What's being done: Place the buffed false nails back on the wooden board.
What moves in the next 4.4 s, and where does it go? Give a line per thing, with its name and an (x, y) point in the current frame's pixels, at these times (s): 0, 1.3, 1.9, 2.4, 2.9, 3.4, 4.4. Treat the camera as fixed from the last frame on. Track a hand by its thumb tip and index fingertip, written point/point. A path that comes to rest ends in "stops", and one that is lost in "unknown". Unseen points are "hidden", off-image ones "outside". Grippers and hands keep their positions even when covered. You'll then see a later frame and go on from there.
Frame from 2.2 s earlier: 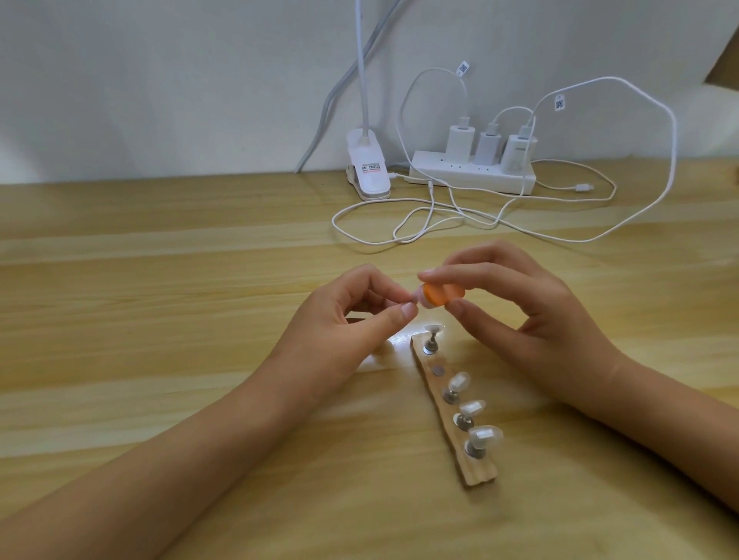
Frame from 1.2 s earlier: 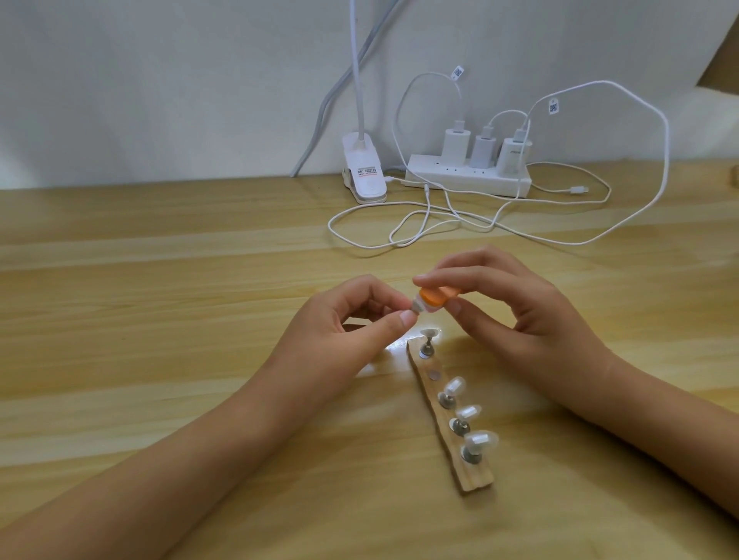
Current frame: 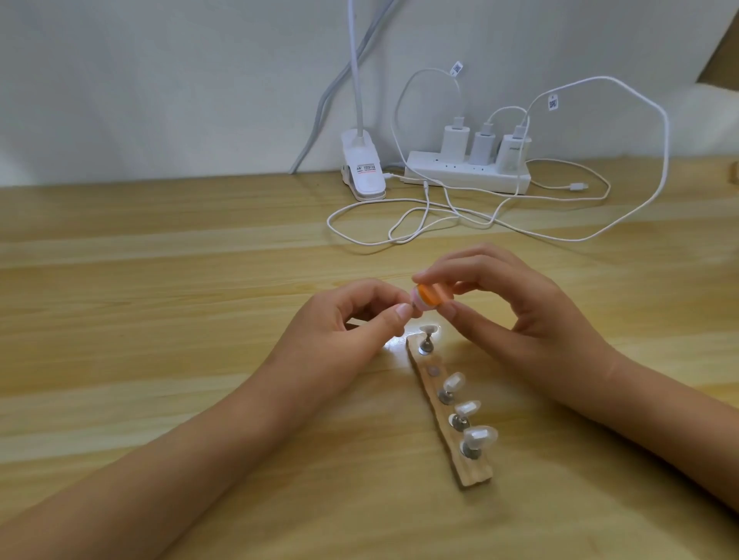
left hand: (412, 306)/(424, 313) (415, 303)/(417, 317) (418, 305)/(416, 313) (413, 306)/(414, 315) (417, 306)/(414, 315) (421, 312)/(426, 318) (428, 313)/(428, 324)

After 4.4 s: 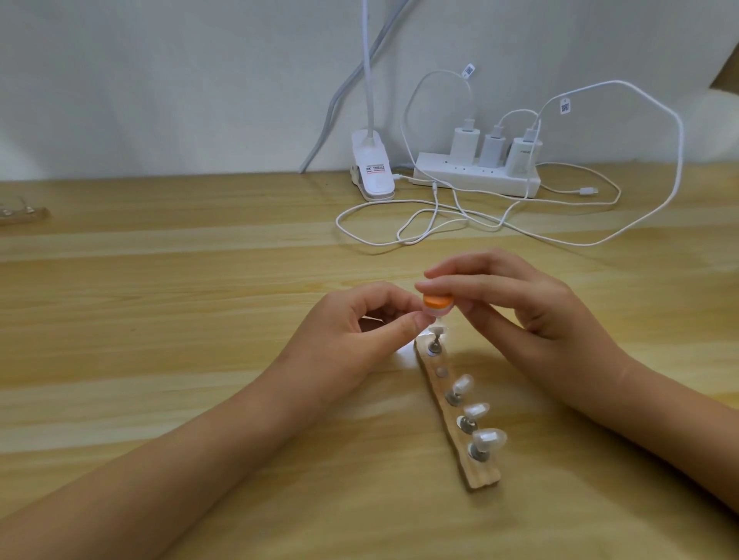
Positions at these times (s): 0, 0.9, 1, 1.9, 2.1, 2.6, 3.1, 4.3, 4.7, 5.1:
orange and pink nail buffer: (439, 303) (443, 297) (450, 289) (439, 299) (446, 290) (456, 283) (441, 303) (443, 302) (470, 261) (445, 289)
false nail on metal stand: (433, 318) (429, 310) (431, 307) (423, 309) (430, 306) (429, 308) (426, 315) (432, 319) (437, 304) (426, 302)
left hand: (438, 314)/(438, 325) (431, 308)/(435, 314) (427, 308)/(432, 315) (427, 307)/(436, 312) (424, 308)/(435, 316) (424, 313)/(429, 318) (427, 317)/(432, 320) (426, 321)/(431, 326) (432, 311)/(439, 308) (431, 300)/(433, 305)
right hand: (459, 299)/(423, 284) (454, 301)/(428, 278) (457, 294)/(433, 273) (449, 304)/(426, 277) (454, 296)/(432, 271) (464, 288)/(438, 268) (455, 308)/(424, 289) (459, 305)/(430, 285) (468, 277)/(459, 236) (453, 298)/(436, 267)

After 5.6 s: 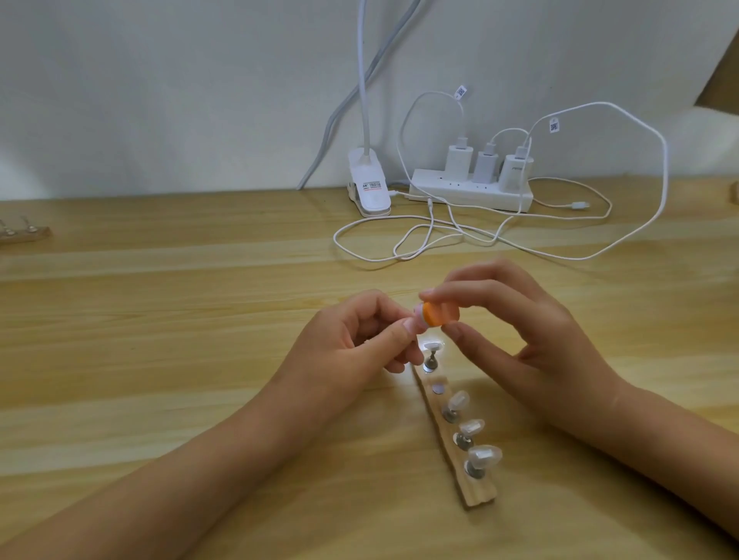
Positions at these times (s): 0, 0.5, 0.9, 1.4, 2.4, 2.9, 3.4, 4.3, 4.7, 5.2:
orange and pink nail buffer: (438, 313) (445, 300) (430, 325) (438, 310) (446, 305) (446, 312) (444, 319) (445, 311) (441, 311) (439, 314)
false nail on metal stand: (416, 320) (415, 316) (411, 335) (419, 323) (423, 317) (430, 326) (429, 331) (424, 322) (420, 323) (417, 323)
left hand: (417, 325)/(419, 334) (414, 324)/(417, 336) (412, 334)/(416, 351) (423, 326)/(423, 340) (429, 327)/(428, 325) (429, 335)/(431, 335) (432, 339)/(436, 335) (430, 329)/(426, 337) (424, 327)/(419, 336) (430, 325)/(418, 333)

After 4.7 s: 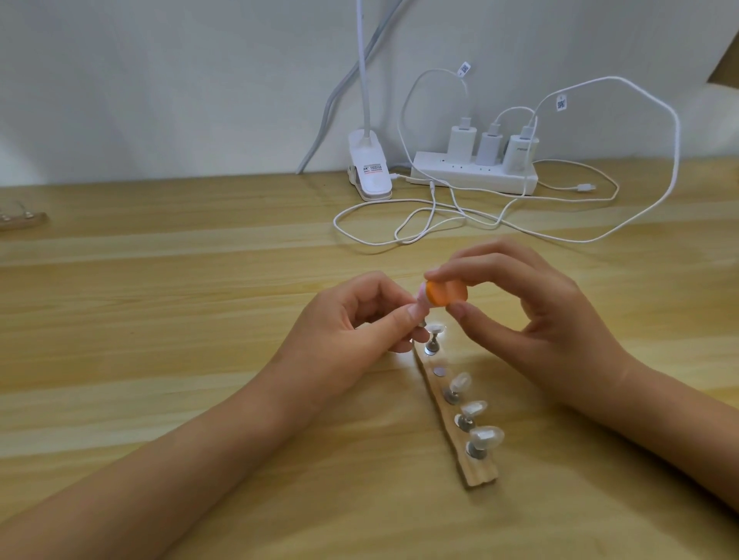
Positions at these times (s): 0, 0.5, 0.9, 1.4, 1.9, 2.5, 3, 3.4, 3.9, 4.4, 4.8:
orange and pink nail buffer: (443, 292) (442, 296) (456, 292) (461, 286) (470, 270) (470, 263) (480, 249) (464, 264) (442, 299) (437, 300) (441, 292)
false nail on metal stand: (421, 304) (419, 303) (430, 305) (429, 301) (443, 349) (445, 358) stops
false nail on metal stand: (456, 388) (456, 388) (456, 388) (456, 388) (456, 388) (457, 387) (426, 309) (419, 291) (422, 308) (426, 313) (431, 308)
left hand: (426, 308)/(420, 317) (432, 306)/(420, 314) (428, 319)/(431, 312) (427, 313)/(428, 306) (444, 357)/(447, 351) (459, 399)/(451, 390) (455, 336)/(436, 332) (424, 310)/(430, 299) (429, 315)/(434, 317) stops
right hand: (450, 303)/(432, 275) (450, 305)/(432, 276) (464, 298)/(437, 275) (464, 295)/(442, 276) (473, 277)/(457, 257) (475, 269)/(459, 247) (496, 245)/(469, 226) (480, 271)/(453, 252) (448, 303)/(427, 273) (447, 303)/(422, 274) (455, 297)/(426, 271)

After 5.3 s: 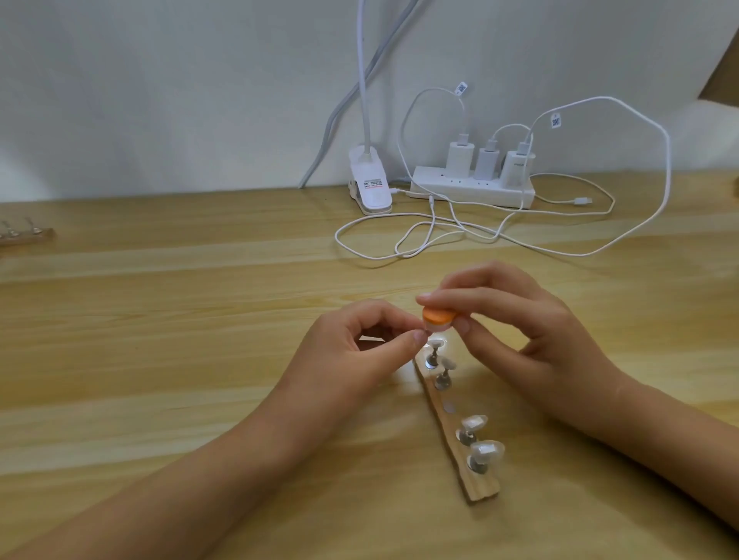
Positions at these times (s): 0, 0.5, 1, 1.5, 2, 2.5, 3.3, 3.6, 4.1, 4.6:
orange and pink nail buffer: (439, 318) (448, 308) (445, 311) (444, 313) (448, 309) (449, 307) (446, 314) (442, 317) (448, 308) (453, 308)
false nail on metal stand: (430, 329) (437, 329) (427, 322) (427, 324) (425, 322) (420, 321) (416, 322) (418, 326) (423, 322) (435, 326)
right hand: (451, 318)/(424, 297) (460, 311)/(432, 291) (448, 324)/(430, 288) (447, 321)/(429, 289) (447, 319)/(430, 286) (450, 319)/(434, 287) (450, 323)/(430, 296) (446, 325)/(427, 299) (452, 321)/(432, 293) (464, 310)/(430, 286)

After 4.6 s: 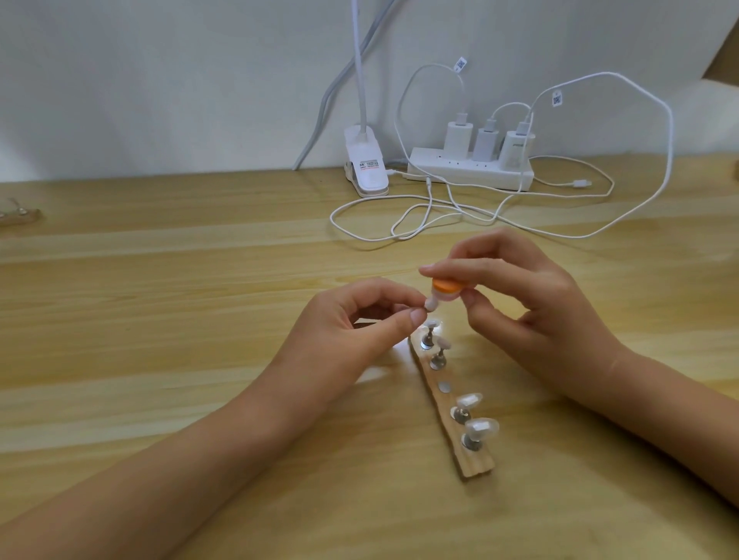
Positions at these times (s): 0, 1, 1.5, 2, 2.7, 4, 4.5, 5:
orange and pink nail buffer: (449, 288) (434, 303) (429, 309) (439, 294) (443, 290) (449, 290) (449, 283) (446, 278)
false nail on metal stand: (431, 305) (420, 315) (414, 317) (422, 303) (415, 294) (427, 307) (418, 296) (418, 293)
left hand: (424, 315)/(433, 310) (429, 315)/(434, 313) (428, 316)/(430, 316) (427, 313)/(428, 316) (421, 307)/(418, 320) (425, 317)/(427, 307) (419, 308)/(420, 302) (426, 311)/(424, 301)
right hand: (460, 289)/(426, 265) (446, 304)/(417, 277) (444, 307)/(417, 280) (447, 298)/(424, 265) (446, 297)/(429, 271) (450, 296)/(424, 270) (452, 296)/(427, 266) (452, 287)/(432, 257)

